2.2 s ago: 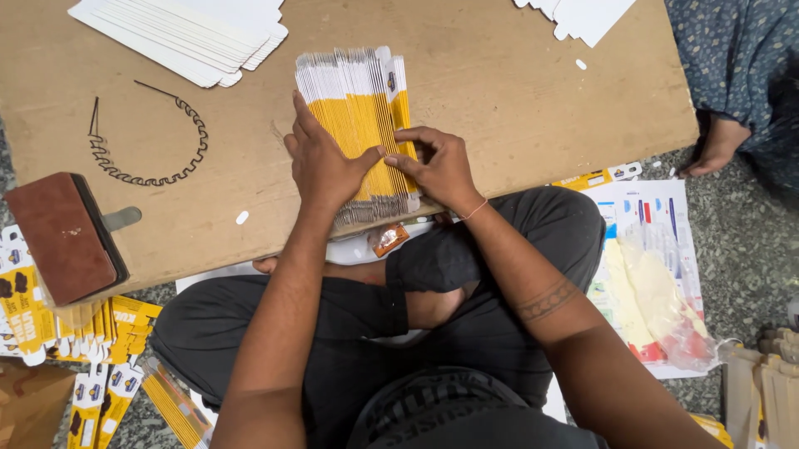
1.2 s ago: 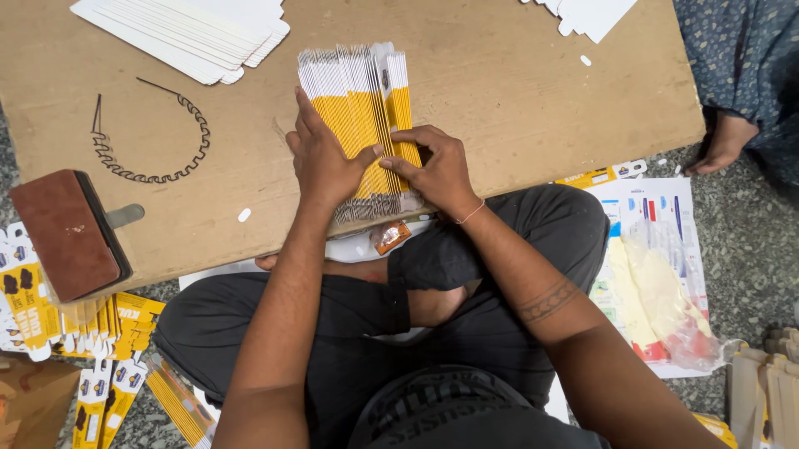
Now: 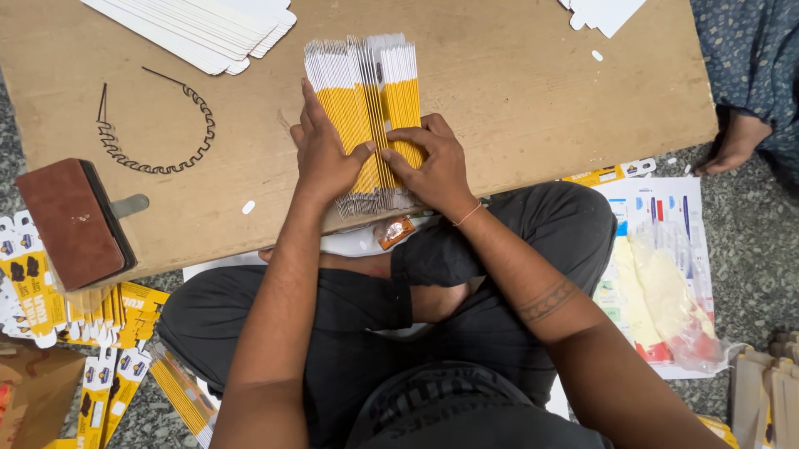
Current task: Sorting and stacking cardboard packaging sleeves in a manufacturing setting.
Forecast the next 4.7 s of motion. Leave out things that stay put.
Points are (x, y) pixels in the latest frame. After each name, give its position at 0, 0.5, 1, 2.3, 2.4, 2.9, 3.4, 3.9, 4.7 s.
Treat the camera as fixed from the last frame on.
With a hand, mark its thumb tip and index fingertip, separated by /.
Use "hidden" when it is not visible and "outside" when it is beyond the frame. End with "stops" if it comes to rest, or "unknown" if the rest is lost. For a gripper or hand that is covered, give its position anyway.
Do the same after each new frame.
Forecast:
thick stack of yellow and white cardboard sleeves: (367, 122) (370, 119) (376, 113) stops
left hand: (371, 147)/(299, 83) (368, 145)/(300, 82) (384, 144)/(306, 80) (380, 145)/(310, 83) (376, 144)/(311, 83) (376, 144)/(316, 84) (374, 146)/(316, 91) (375, 143)/(318, 91) (369, 149)/(323, 85)
right hand: (388, 156)/(392, 135) (392, 155)/(389, 136) (403, 150)/(400, 130) (401, 150)/(398, 130) (402, 151)/(398, 134) (379, 163)/(395, 135) (384, 160)/(396, 130) (381, 155)/(391, 136) (389, 157)/(388, 142)

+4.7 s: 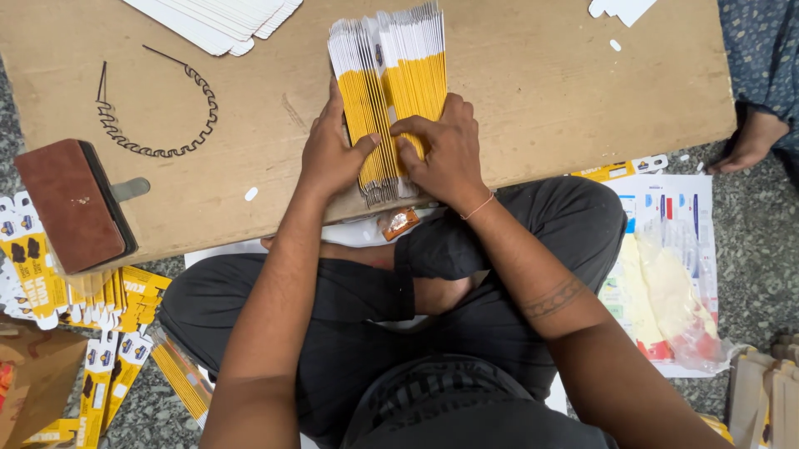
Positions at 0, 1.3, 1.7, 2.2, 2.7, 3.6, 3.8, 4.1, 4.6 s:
thick stack of yellow and white cardboard sleeves: (391, 102) (393, 102) (408, 89) (479, 57) (444, 76) (430, 103) (413, 102) (410, 114) (384, 100)
small bunch of printed yellow and white sleeves: hidden hidden (360, 99) (268, 54) (266, 92) (247, 95) stops
left hand: (378, 139)/(333, 72) (371, 137)/(330, 77) (378, 125)/(341, 69) (305, 107)/(223, 55) (376, 126)/(321, 26) (413, 149)/(397, 58) (410, 148)/(392, 54) (402, 146)/(386, 59) (319, 165)/(287, 122)
right hand: (399, 149)/(398, 133) (379, 158)/(394, 133) (377, 134)/(423, 89) (461, 105)/(509, 54) (462, 128)/(461, 51) (470, 67)/(500, 0) (406, 101)/(427, 42) (417, 163)/(419, 68) (401, 145)/(418, 84)

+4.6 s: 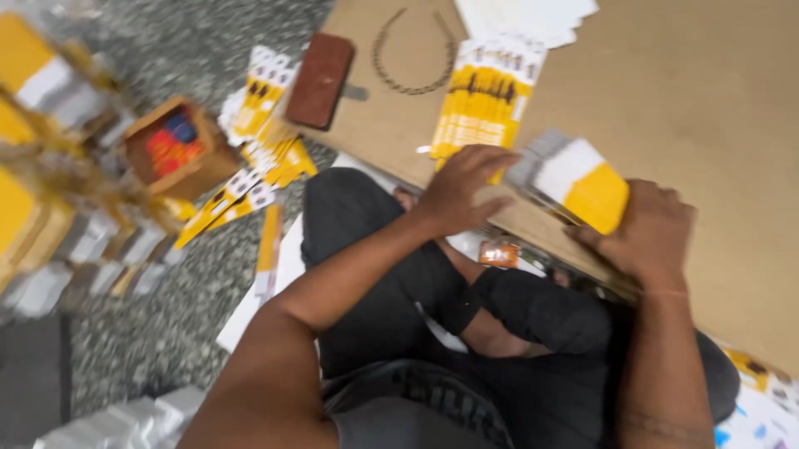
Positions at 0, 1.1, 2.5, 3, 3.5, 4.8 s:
thick stack of yellow and white cardboard sleeves: (584, 190) (632, 188) (643, 234) (682, 249) (628, 233) (650, 222)
left hand: (508, 203)/(517, 157) (147, 167)/(147, 169) (574, 220)/(571, 218) (573, 216)/(570, 216) (555, 211)/(554, 214) (645, 229)/(656, 218)
right hand: (572, 232)/(624, 197) (613, 230)/(638, 219) (633, 278)/(607, 238) (679, 302)/(646, 226) (627, 291)/(594, 237) (609, 245)/(617, 207)

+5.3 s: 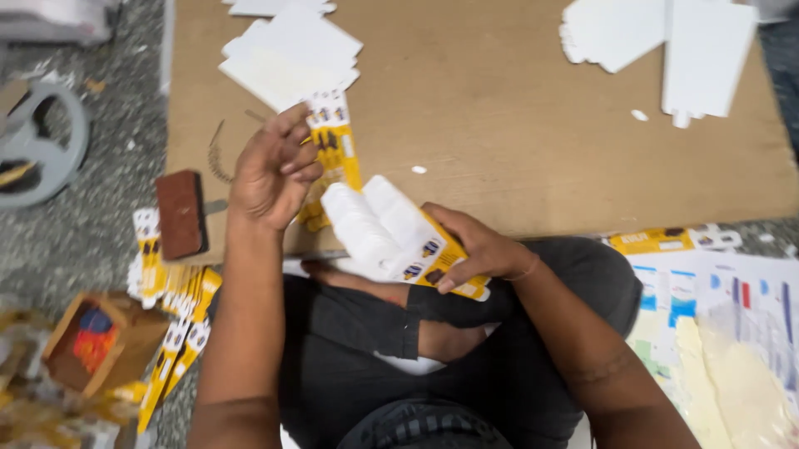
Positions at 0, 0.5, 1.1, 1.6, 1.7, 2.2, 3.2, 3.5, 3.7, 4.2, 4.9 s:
thick stack of yellow and white cardboard sleeves: (406, 243) (407, 237) (469, 181) (474, 189) (478, 186) (475, 181) (468, 184) stops
left hand: (264, 119)/(295, 117) (383, 251)/(401, 169) (443, 243)/(459, 231) (472, 219)/(495, 153) (473, 221)/(491, 144) (467, 212)/(485, 161) (464, 205)/(478, 162) (464, 205)/(479, 154) (464, 203)/(484, 142) (412, 159)/(384, 116) (438, 180)/(431, 129)
right hand: (440, 292)/(408, 233) (426, 278)/(421, 222) (471, 220)/(501, 178) (477, 226)/(494, 177) (485, 216)/(510, 163) (532, 182)/(556, 183) (520, 238)/(532, 238) (535, 256)/(530, 224) (540, 239)/(535, 221) (502, 217)/(555, 182) (503, 222)/(527, 202)

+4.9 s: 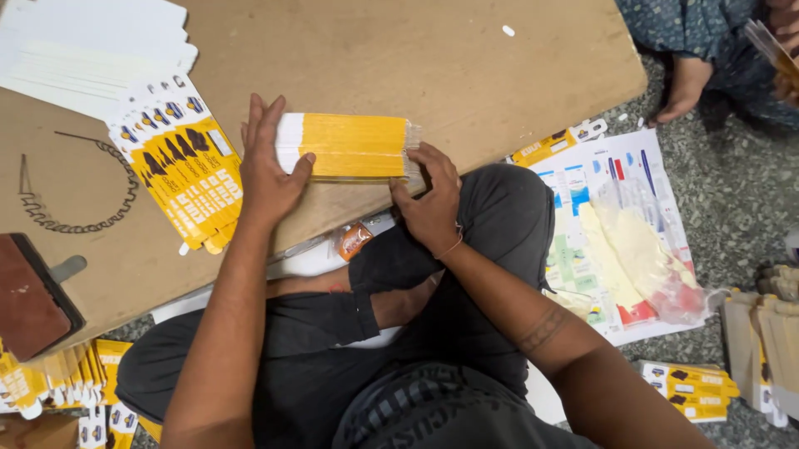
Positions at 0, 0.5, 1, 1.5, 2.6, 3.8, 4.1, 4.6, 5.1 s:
thick stack of yellow and white cardboard sleeves: (343, 146) (340, 147) (344, 143) (362, 143) (341, 133) (321, 138) (319, 139) stops
left hand: (309, 158)/(276, 100) (312, 158)/(298, 120) (295, 135)/(254, 90) (292, 177)/(271, 151) (355, 151)/(309, 111) (340, 177)/(294, 110) (341, 181)/(301, 107) (337, 184)/(299, 108) (328, 181)/(297, 111)
right hand: (395, 182)/(412, 154) (389, 195)/(393, 149) (415, 150)/(461, 96) (367, 191)/(413, 130) (377, 196)/(386, 157) (364, 217)/(357, 203) stops

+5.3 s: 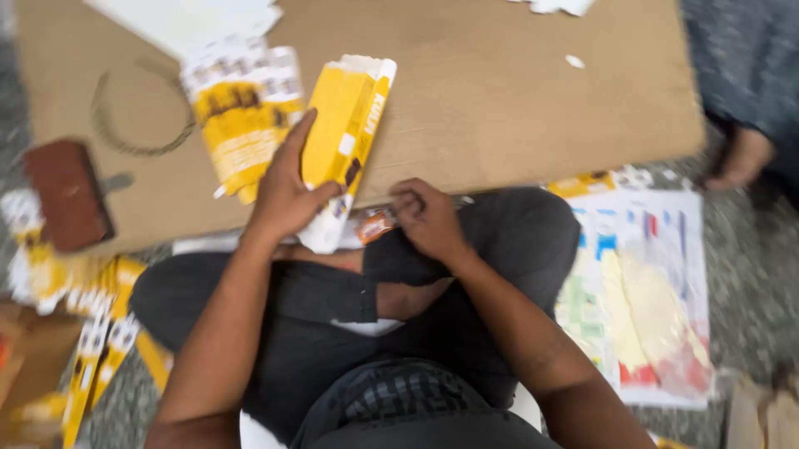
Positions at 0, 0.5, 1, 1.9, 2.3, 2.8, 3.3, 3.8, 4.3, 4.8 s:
thick stack of yellow and white cardboard sleeves: (342, 150) (92, 394) outside outside outside hidden hidden hidden hidden hidden
small bunch of printed yellow and white sleeves: (243, 118) (243, 118) (243, 118) (243, 118) (243, 118) (243, 118) (243, 118) (283, 116) (274, 107) (325, 30)
fanned bundle of yellow and white sleeves: hidden hidden hidden hidden (368, 30) outside (413, 35) (436, 69) (434, 67) (420, 147)
left hand: (340, 193)/(312, 116) (200, 377)/(90, 388) outside outside (160, 388)/(136, 387) (238, 295)/(232, 289) (294, 215)/(283, 206) (362, 125)/(313, 100) (314, 129)/(213, 113) (325, 71)/(291, 20)
right hand: (397, 204)/(395, 193) (410, 260)/(424, 233) (417, 267)/(428, 240) (413, 261)/(423, 234) (402, 270)/(410, 250) (340, 18)/outside (431, 67)/(456, 43) (455, 115)/(481, 90) (454, 115)/(479, 88) (453, 160)/(451, 116)

